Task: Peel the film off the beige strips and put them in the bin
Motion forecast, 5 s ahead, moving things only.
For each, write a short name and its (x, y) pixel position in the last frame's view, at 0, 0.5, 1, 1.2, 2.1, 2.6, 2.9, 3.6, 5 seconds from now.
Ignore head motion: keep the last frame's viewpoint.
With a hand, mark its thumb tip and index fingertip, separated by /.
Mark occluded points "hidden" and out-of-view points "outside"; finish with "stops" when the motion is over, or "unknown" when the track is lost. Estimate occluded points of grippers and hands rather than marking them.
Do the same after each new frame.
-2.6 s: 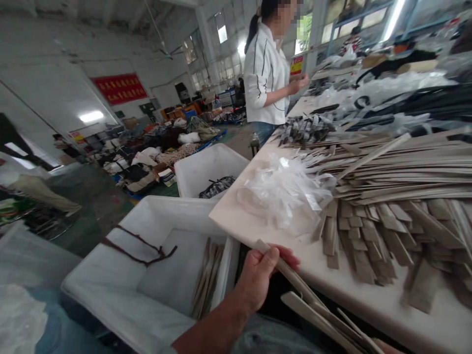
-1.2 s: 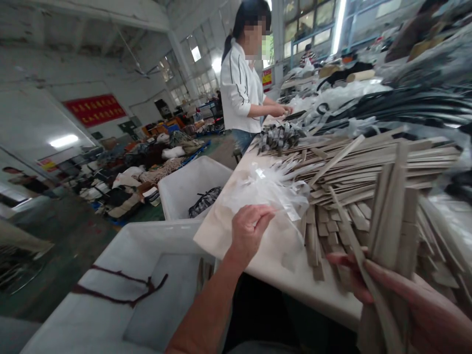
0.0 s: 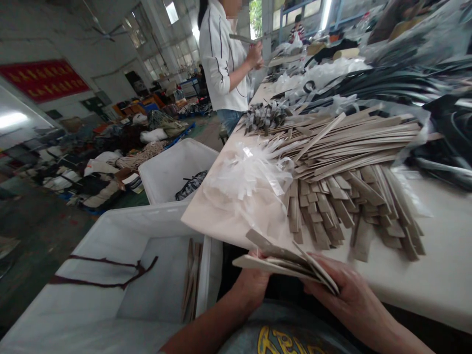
bunch of beige strips: (302, 265) (377, 260) (377, 276) (354, 247) (311, 259) (372, 285) (371, 307) (329, 310) (334, 276)
beige strip: (277, 267) (348, 284) (347, 300) (335, 281) (290, 253) (339, 286) (333, 282) (307, 277) (293, 247)
clear plastic film sleeve: (254, 246) (265, 241) (274, 245) (284, 255) (278, 258) (248, 239) (242, 239) (250, 242) (277, 227)
left hand: (283, 253)/(286, 254) (268, 237)/(268, 241) (278, 244)/(285, 242) (286, 254)/(294, 251) (294, 260)/(297, 268) (266, 238)/(267, 242) (266, 237)/(269, 245) (266, 239)/(264, 242) (307, 249)/(309, 245)
right hand: (302, 273)/(304, 285) (362, 289)/(347, 290) (356, 300)/(338, 302) (335, 276)/(322, 283) (315, 273)/(311, 279) (355, 308)/(363, 332) (350, 311)/(355, 326) (351, 320)/(327, 306) (324, 287)/(326, 303)

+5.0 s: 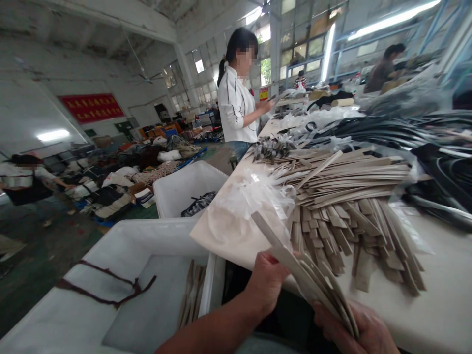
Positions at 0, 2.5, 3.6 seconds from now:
bunch of beige strips: (328, 295) (335, 248) (297, 242)
clear plastic film sleeve: hidden (278, 242) (284, 264)
left hand: (302, 264)/(305, 263) (281, 246)/(280, 249) (284, 284)/(283, 287)
right hand: (319, 304)/(323, 324) (320, 256)/(320, 275) (287, 254)/(294, 265)

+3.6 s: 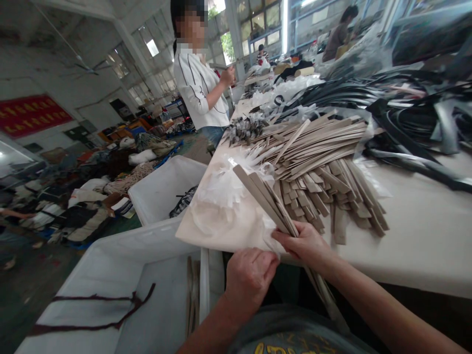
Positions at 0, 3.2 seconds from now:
bunch of beige strips: (280, 216) (318, 256)
clear plastic film sleeve: (271, 241) (260, 208)
left hand: (274, 260)/(274, 262) (285, 226)/(288, 222)
right hand: (273, 231)/(281, 239) (310, 260)/(315, 275)

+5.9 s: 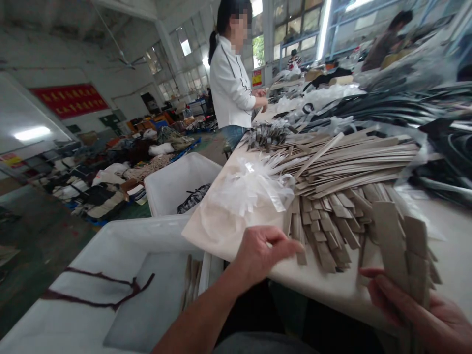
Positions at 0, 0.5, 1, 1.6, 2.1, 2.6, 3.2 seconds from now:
bunch of beige strips: (404, 270) (417, 276) (396, 295) (369, 320) (361, 312) (354, 304) (340, 302)
beige strip: hidden hidden (341, 291) (324, 278) (316, 266) (314, 258) (305, 259)
clear plastic film sleeve: hidden (280, 205) (289, 235) (293, 237) (296, 237) (299, 236) (295, 245)
left hand: (273, 235)/(273, 243) (285, 204)/(282, 212) (287, 233)/(285, 240) (293, 242)/(293, 248) (322, 271)/(320, 276) (319, 255)/(322, 254) (288, 230)/(290, 229)
right hand: (375, 274)/(360, 278) (392, 280)/(366, 277) unknown

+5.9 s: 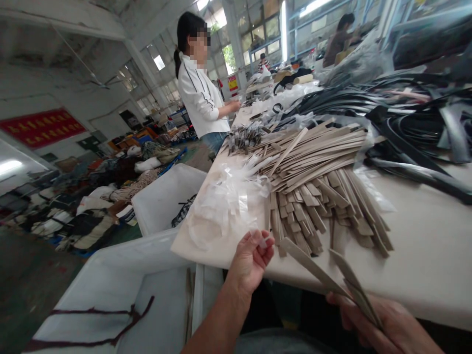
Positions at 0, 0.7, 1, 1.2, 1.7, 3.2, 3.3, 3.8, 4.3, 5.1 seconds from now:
bunch of beige strips: hidden (322, 285) (324, 290) (326, 279) (323, 277) hidden hidden hidden hidden (295, 250)
beige strip: hidden (298, 271) (291, 268) (293, 256) (292, 259) (180, 313) (180, 313) hidden hidden hidden
clear plastic film sleeve: (260, 239) (262, 232) (261, 234) (277, 240) (284, 251) (180, 313) (180, 313) hidden hidden hidden
clear plastic film sleeve: hidden hidden hidden hidden hidden hidden hidden (256, 193) (270, 196) (277, 227)
left hand: (259, 230)/(258, 233) (271, 242)/(274, 243) (276, 248)/(280, 249) (300, 265)/(308, 263) (281, 245)/(285, 240) (157, 263)/(160, 267) (155, 256)/(158, 259) (258, 204)/(257, 194) (260, 196)/(263, 197) (284, 274)/(292, 272)

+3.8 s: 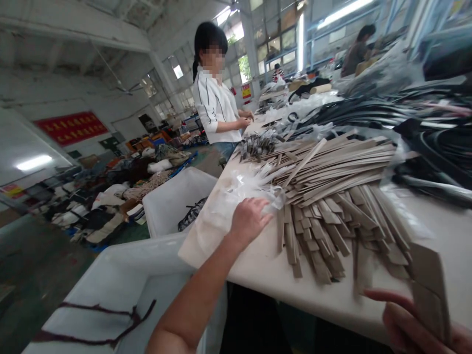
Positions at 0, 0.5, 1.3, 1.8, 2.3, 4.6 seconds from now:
bunch of beige strips: hidden hidden (314, 273) (350, 302) outside outside
beige strip: hidden hidden (283, 244) (329, 275) (354, 322) (314, 294)
clear plastic film sleeve: (270, 205) (286, 209) (293, 245) (283, 261) (301, 263) (291, 245)
left hand: (272, 216)/(271, 206) (275, 209)/(277, 210) (301, 299)/(310, 299) (294, 269)/(291, 278) (301, 265)/(300, 274) (321, 286)/(307, 283)

